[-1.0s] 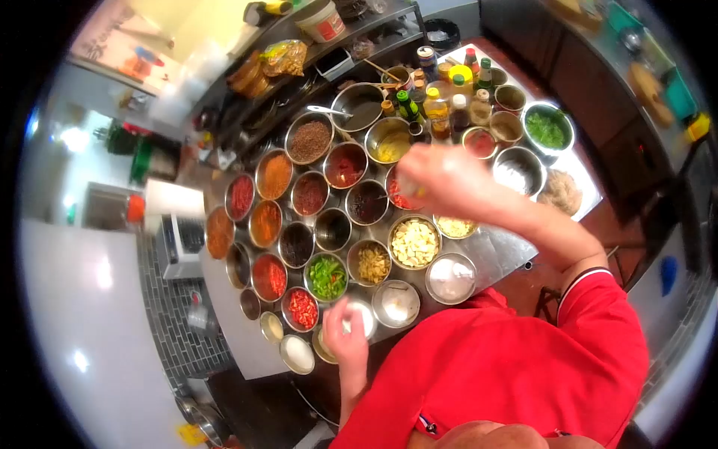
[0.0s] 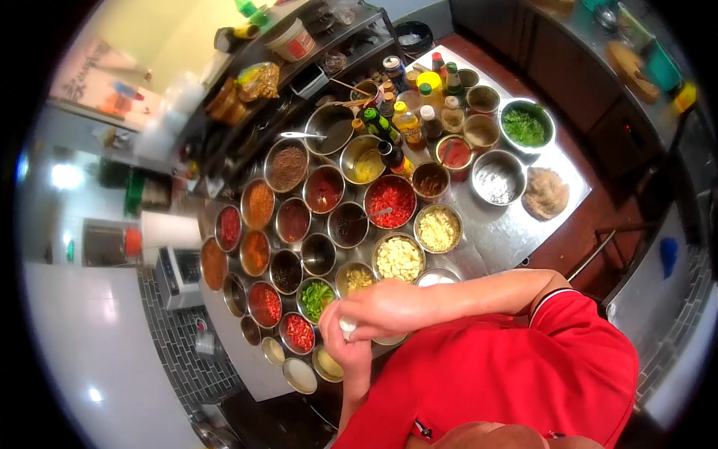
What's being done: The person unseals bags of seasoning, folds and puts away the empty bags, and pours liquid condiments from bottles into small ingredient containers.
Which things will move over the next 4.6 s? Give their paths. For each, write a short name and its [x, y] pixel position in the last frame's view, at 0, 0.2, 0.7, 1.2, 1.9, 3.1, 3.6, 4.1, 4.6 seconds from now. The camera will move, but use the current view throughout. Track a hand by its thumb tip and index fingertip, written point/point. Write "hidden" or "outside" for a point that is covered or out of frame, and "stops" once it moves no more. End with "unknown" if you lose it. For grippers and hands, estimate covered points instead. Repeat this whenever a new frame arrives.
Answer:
white-capped bottle of yellow-green oil: [353, 323] [356, 315] [360, 328] [358, 322] [387, 313] [357, 309] [346, 327] [346, 327] [326, 381]
green-capped clear bottle of pale liquid: [429, 100] [429, 100] [423, 98] [409, 77] [360, 288] [340, 293] [328, 313] [329, 311] [308, 365]
yellow-capped bottle of amber oil: [408, 125] [408, 125] [408, 125] [408, 125] [408, 125] [408, 125] [400, 117] [390, 89] [417, 214]
left hand: [361, 316]/[344, 306] [354, 326]/[334, 316] [354, 336]/[337, 329] [358, 328]/[337, 321] [397, 320]/[381, 304] [368, 323]/[343, 314] [352, 339]/[329, 330] [350, 340]/[329, 331] [323, 392]/[305, 384]
right hand: [360, 333]/[348, 312] [378, 171]/[373, 153] [417, 89]/[421, 81] [412, 47]/[424, 36] [364, 295]/[359, 275] [358, 199]/[351, 186] [389, 94]/[398, 85] [387, 52]/[395, 49] [410, 200]/[417, 185]

